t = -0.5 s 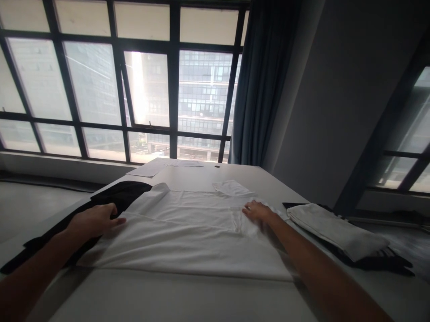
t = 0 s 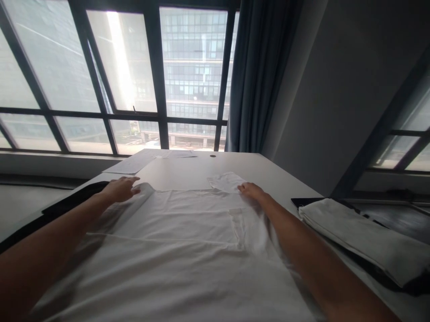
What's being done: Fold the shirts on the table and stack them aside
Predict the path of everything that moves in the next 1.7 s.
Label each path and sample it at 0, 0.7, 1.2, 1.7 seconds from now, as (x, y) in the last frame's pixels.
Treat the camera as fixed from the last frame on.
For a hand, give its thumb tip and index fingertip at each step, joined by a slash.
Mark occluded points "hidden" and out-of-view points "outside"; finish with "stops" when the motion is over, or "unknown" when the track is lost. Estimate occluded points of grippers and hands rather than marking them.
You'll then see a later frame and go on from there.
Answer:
white T-shirt: (185, 241) (187, 243) (178, 251) (176, 243)
left hand: (141, 192)/(141, 182) (123, 180)/(123, 179) (102, 196)/(105, 196) unknown
right hand: (239, 185)/(241, 188) (248, 186)/(245, 184) (239, 192)/(239, 185) (239, 191)/(237, 182)

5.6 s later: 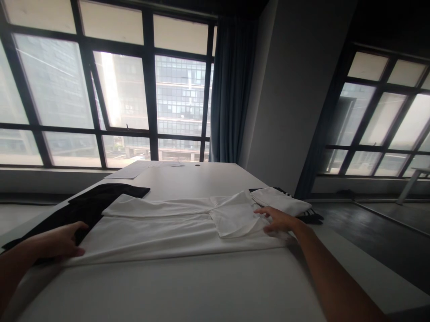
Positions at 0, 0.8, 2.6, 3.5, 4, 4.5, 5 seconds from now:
white T-shirt: (185, 225) (188, 228) (178, 210) (190, 205) (202, 210) (213, 217) (214, 217)
left hand: (87, 243)/(86, 227) (118, 210)/(118, 211) (127, 195)/(122, 201) (154, 211)/(153, 215) (163, 232)/(165, 236) (185, 250)/(186, 246) (190, 257)/(186, 258)
right hand: (267, 230)/(256, 215) (259, 221)/(254, 220) (207, 191)/(213, 188) (209, 186)/(213, 185) (217, 221)/(215, 211) (241, 232)/(239, 226) (249, 259)/(246, 254)

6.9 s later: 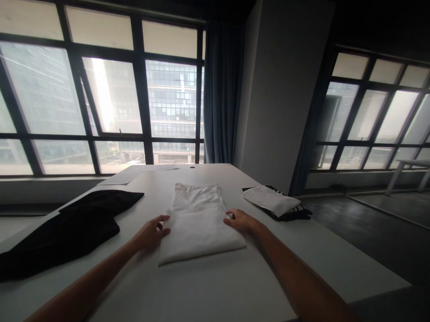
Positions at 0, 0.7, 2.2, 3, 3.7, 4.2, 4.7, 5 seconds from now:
white T-shirt: (200, 224) (201, 222) (193, 231) (192, 237) (189, 239) (189, 231) (189, 233) (189, 228)
left hand: (172, 225)/(168, 216) (175, 222)/(176, 214) (180, 238)/(178, 222) (184, 242)/(185, 224) (178, 216)/(175, 209) (179, 201)/(172, 196) stops
right hand: (225, 217)/(226, 211) (232, 221)/(228, 218) (208, 229)/(208, 216) (200, 235)/(199, 221) (199, 210)/(201, 202) (197, 202)/(200, 196) (194, 205)/(200, 198) (192, 200)/(197, 193)

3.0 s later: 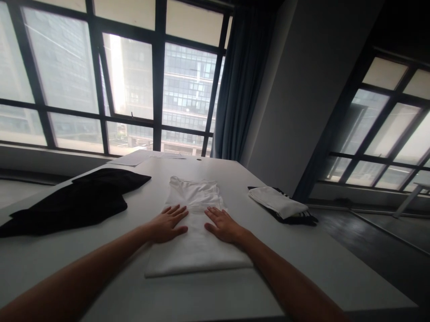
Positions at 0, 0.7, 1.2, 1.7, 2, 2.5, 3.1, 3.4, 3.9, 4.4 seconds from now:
white T-shirt: (196, 225) (192, 227) (191, 220) (191, 221) (191, 217) (195, 214) (195, 213) (197, 217) (195, 212) (192, 209)
left hand: (188, 229)/(190, 212) (184, 204)/(180, 196) (184, 190)/(178, 184) (185, 193)/(181, 186) (185, 190)/(181, 185) (167, 209)/(172, 207) (169, 221)/(170, 224) (165, 216)/(165, 221) (174, 204)/(170, 194) (174, 202)/(176, 194)
right hand: (204, 224)/(204, 211) (205, 201)/(207, 194) (202, 193)/(206, 188) (199, 196)/(206, 190) (197, 190)/(203, 185) (227, 210)/(216, 203) (228, 220)/(221, 221) (237, 218)/(235, 219) (219, 207)/(217, 200) (212, 202)/(213, 195)

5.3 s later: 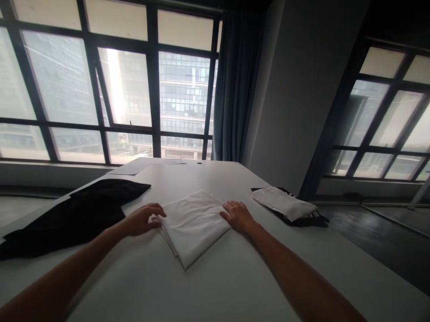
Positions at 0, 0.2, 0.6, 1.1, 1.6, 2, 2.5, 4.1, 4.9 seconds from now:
white T-shirt: (193, 224) (190, 224) (199, 222) (197, 221) (192, 222) (189, 226) (192, 235) (192, 212) (192, 207)
left hand: (165, 226)/(166, 222) (156, 222)/(152, 220) (158, 214)/(158, 216) (162, 215)/(160, 216) (148, 202)/(150, 202) (166, 220)/(166, 210) (198, 261)/(202, 235) (223, 232)/(227, 234) (211, 215)/(214, 215)
right hand: (221, 212)/(222, 206) (212, 214)/(211, 212) (159, 223)/(164, 212) (166, 210)/(165, 206) (151, 232)/(155, 232) (199, 211)/(201, 204) (229, 216)/(219, 208) (220, 207)/(216, 205) (219, 205)/(216, 204)

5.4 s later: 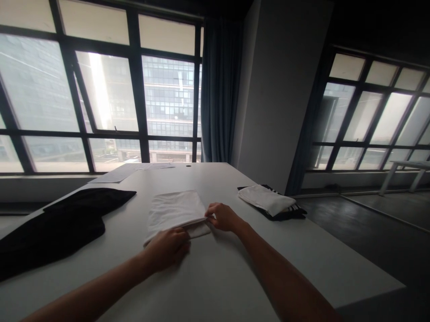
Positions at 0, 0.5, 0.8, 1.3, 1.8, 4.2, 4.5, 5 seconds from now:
white T-shirt: (177, 216) (179, 214) (179, 214) (182, 217) (185, 220) (235, 180) stops
left hand: (188, 243)/(191, 241) (171, 236)/(175, 235) (170, 239)/(172, 240) (181, 261)/(188, 234) (171, 234)/(171, 220) (145, 204)/(145, 204) (104, 214)/(93, 209) (100, 221)/(102, 209)
right hand: (209, 219)/(205, 219) (204, 233)/(204, 228) (206, 235)/(203, 238) (189, 228)/(187, 212) (185, 229)/(186, 217) (248, 183)/(251, 186) (219, 200)/(222, 199) (201, 225)/(202, 219)

